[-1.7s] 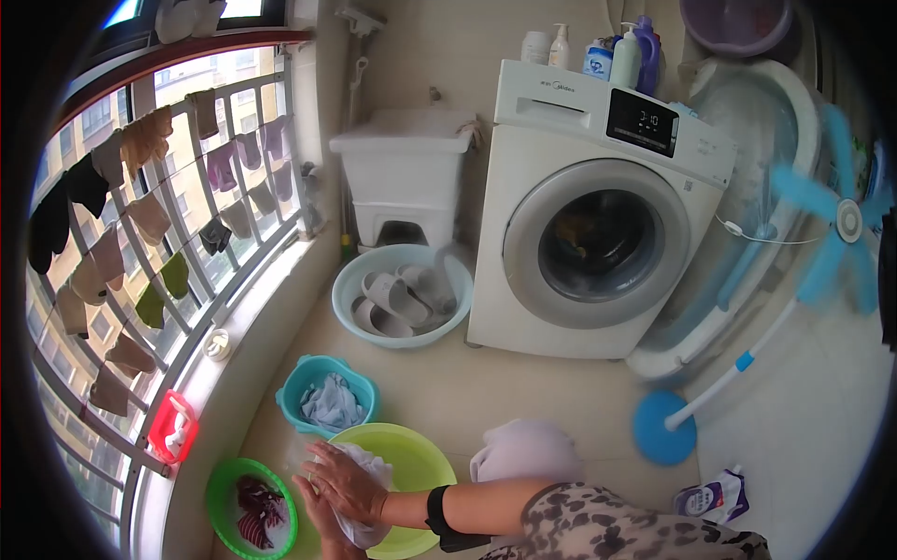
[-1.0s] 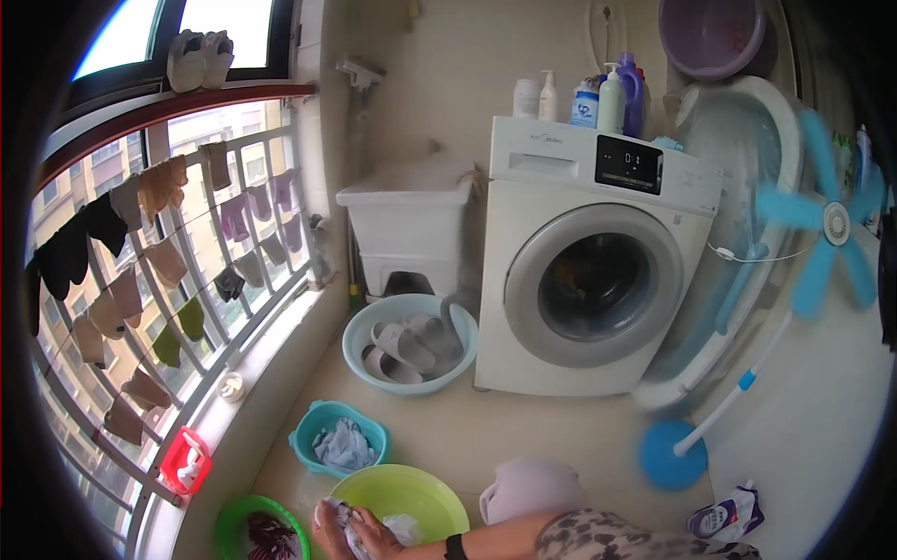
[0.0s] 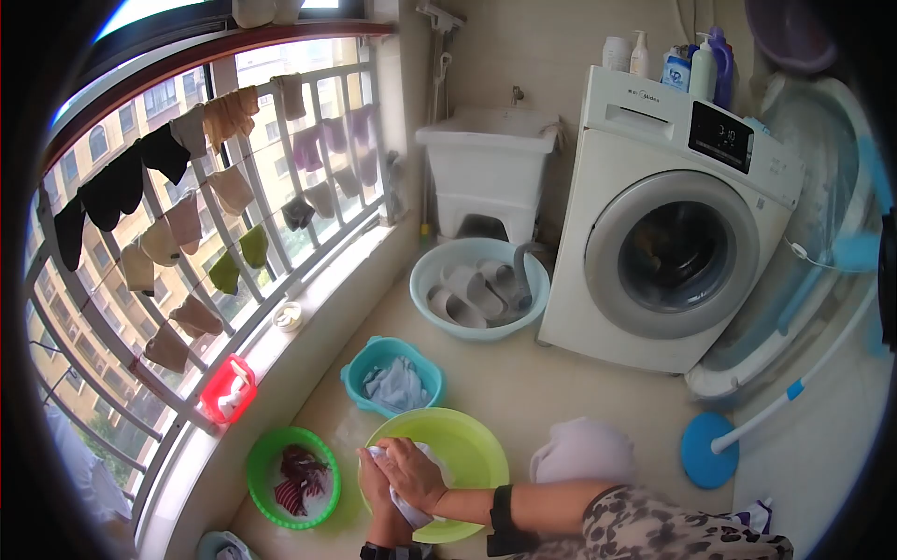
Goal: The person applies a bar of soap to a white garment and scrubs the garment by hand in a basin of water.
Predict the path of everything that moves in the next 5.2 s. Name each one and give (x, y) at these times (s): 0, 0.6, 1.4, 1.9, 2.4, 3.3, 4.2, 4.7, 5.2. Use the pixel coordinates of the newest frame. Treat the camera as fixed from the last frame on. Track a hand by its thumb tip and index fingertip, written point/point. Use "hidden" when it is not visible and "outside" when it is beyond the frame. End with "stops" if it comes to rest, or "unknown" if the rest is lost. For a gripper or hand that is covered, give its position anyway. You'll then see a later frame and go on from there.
white garment: (406, 490) (416, 459) (400, 469) (417, 470) (381, 476) (395, 464) (406, 465) (392, 453) (402, 446)
white bar of soap: (377, 451) hidden hidden hidden (437, 446) hidden hidden hidden hidden
left hand: (359, 452)/(380, 450) (360, 432)/(373, 431) (405, 452)/(403, 452) (390, 443)/(405, 450) (327, 433)/(369, 429) (379, 443)/(363, 439) (389, 446)/(393, 441) (378, 446)/(378, 439) (368, 444)/(374, 433)
right hand: (382, 460)/(382, 445) (416, 433)/(399, 437) (388, 456)/(392, 437) (410, 435)/(404, 438) (420, 436)/(408, 430) (402, 448)/(396, 433) (406, 428)/(400, 422) (415, 429)/(404, 432) (421, 427)/(417, 422)

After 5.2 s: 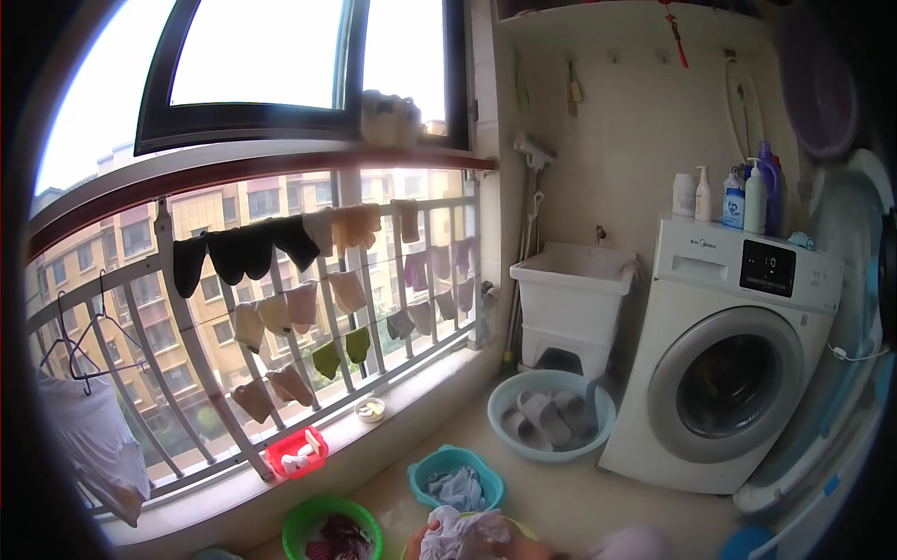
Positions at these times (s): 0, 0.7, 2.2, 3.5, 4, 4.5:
left hand: (432, 526)/(439, 519) (458, 530)/(456, 527) (438, 532)/(446, 531) (462, 531)/(456, 526) (461, 531)/(463, 528) (441, 530)/(438, 526)
right hand: (480, 523)/(476, 519) (469, 508)/(471, 503) (448, 531)/(448, 524) (472, 515)/(468, 509) (495, 511)/(479, 512) (466, 533)/(463, 520)

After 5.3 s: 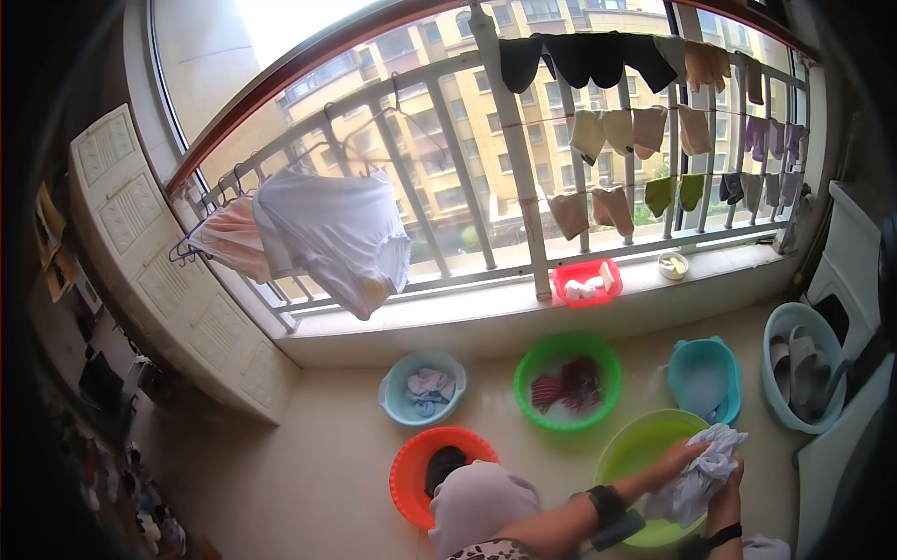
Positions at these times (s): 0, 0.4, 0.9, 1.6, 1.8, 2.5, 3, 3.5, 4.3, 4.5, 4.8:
white garment: (701, 473) (697, 435) (693, 438) (701, 456) (711, 436) (684, 425) (695, 435) (703, 444) (690, 438) (678, 421) (687, 447)
left hand: (705, 444)/(715, 445) (701, 435)/(694, 424) (697, 436)/(697, 438) (691, 417)/(696, 411) (713, 437)/(696, 412) (700, 430)/(688, 413) (695, 428)/(688, 423) (698, 427)/(690, 421) (696, 434)/(696, 428) (679, 426)/(683, 425) (681, 432)/(690, 433)
right hand: (731, 437)/(713, 432) (712, 441)/(711, 429) (703, 437)/(705, 429) (717, 436)/(701, 422) (721, 442)/(707, 426) (709, 446)/(704, 431) (708, 441)/(699, 435) (716, 435)/(704, 427) (721, 424)/(714, 417) (695, 442)/(701, 427) (708, 437)/(707, 427)

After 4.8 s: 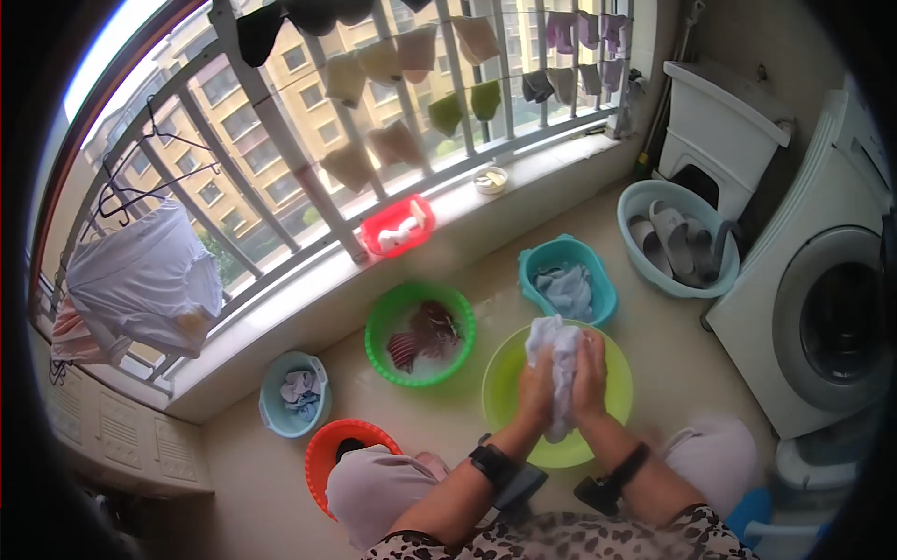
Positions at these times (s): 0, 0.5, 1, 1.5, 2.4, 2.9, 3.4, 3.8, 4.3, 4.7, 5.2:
white garment: (556, 364) (556, 363) (571, 366) (569, 345) (561, 382) (567, 364) (547, 395) (521, 380) (515, 365) (531, 335) (586, 329)
white bar of soap: hidden hidden (620, 345) hidden hidden (618, 353) (546, 285) (442, 244) (397, 223) (397, 223) hidden
left hand: (542, 351)/(557, 347) (535, 354)/(555, 349) (549, 336)/(575, 339) (524, 326)/(522, 320) (564, 349)/(574, 342) (547, 329)/(568, 324) (537, 362)/(550, 362) (517, 355)/(522, 369) (505, 343)/(515, 348) (553, 349)/(544, 323) (507, 314)/(503, 276)
right hand: (576, 348)/(571, 337) (555, 367)/(559, 348) (621, 323)/(615, 323) (606, 342)/(586, 325) (575, 338)/(573, 329) (613, 332)/(608, 335) (533, 265)/(527, 274) (427, 236)/(427, 234) (456, 246)/(458, 245) (568, 325)/(569, 326) (684, 304)/(665, 290)

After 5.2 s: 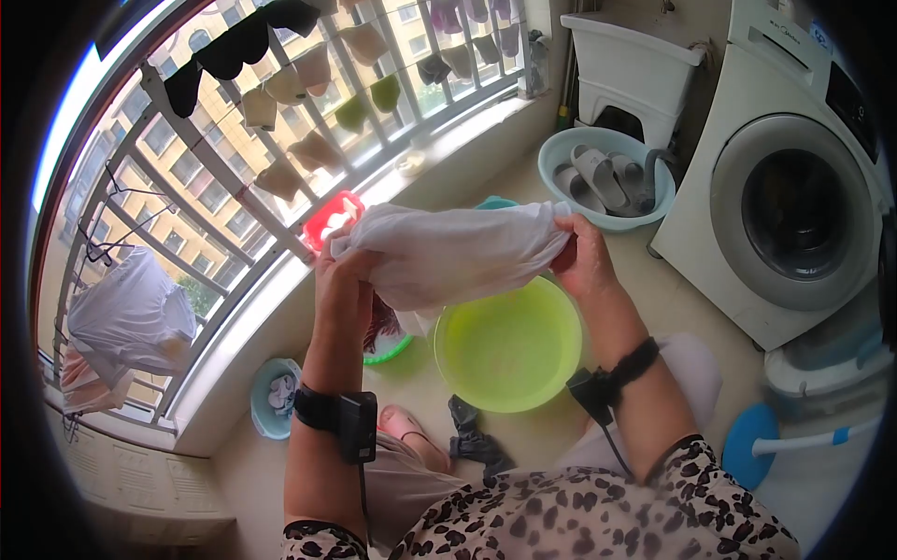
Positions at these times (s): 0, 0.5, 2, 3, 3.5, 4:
white garment: (455, 255) (437, 255) (514, 147) (441, 174) (441, 155) (446, 136)
left hand: (375, 253)/(371, 226) (410, 220)/(406, 190) (484, 231)/(479, 209) (337, 51)/(374, 50) (414, 122)/(400, 108) (409, 205)/(411, 194)
right hand: (559, 217)/(541, 210) (511, 212)/(484, 231) outside (544, 77)/(532, 82) (471, 60)/(449, 63) (481, 25)/(457, 25)

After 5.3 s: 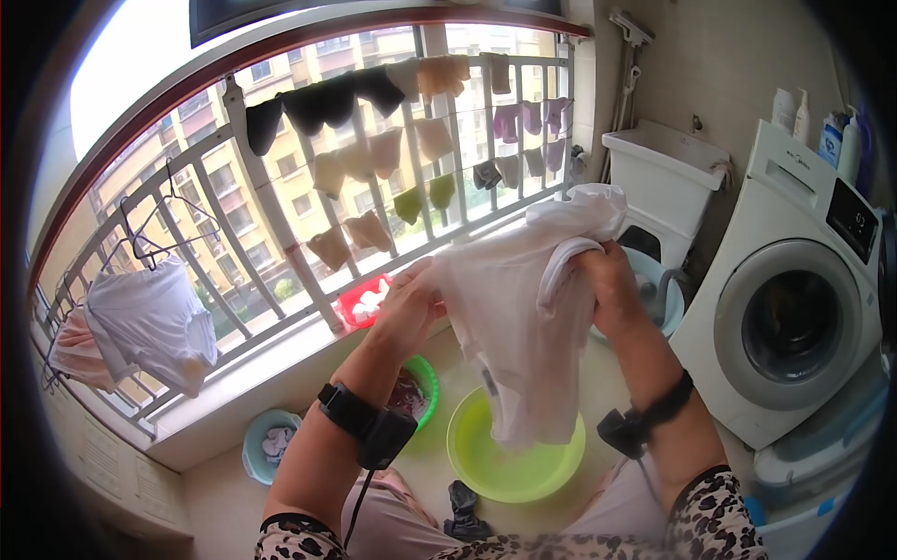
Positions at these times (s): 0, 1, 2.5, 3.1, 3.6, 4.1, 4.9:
white garment: (530, 308) (509, 282) (518, 287) (523, 257) (498, 358) (533, 388) (543, 403)
left hand: (452, 264)/(468, 260) (525, 106)/(528, 118) (518, 169)/(523, 161) (503, 113)/(521, 114) (468, 323)/(468, 302) (528, 384)/(521, 379) (536, 413)/(521, 423)
right hand: (573, 251)/(560, 231) (521, 143)/(509, 160) (549, 138)/(527, 138) (504, 345)/(519, 312) (542, 374)/(539, 359) (557, 384)/(510, 388) (530, 405)/(526, 407)

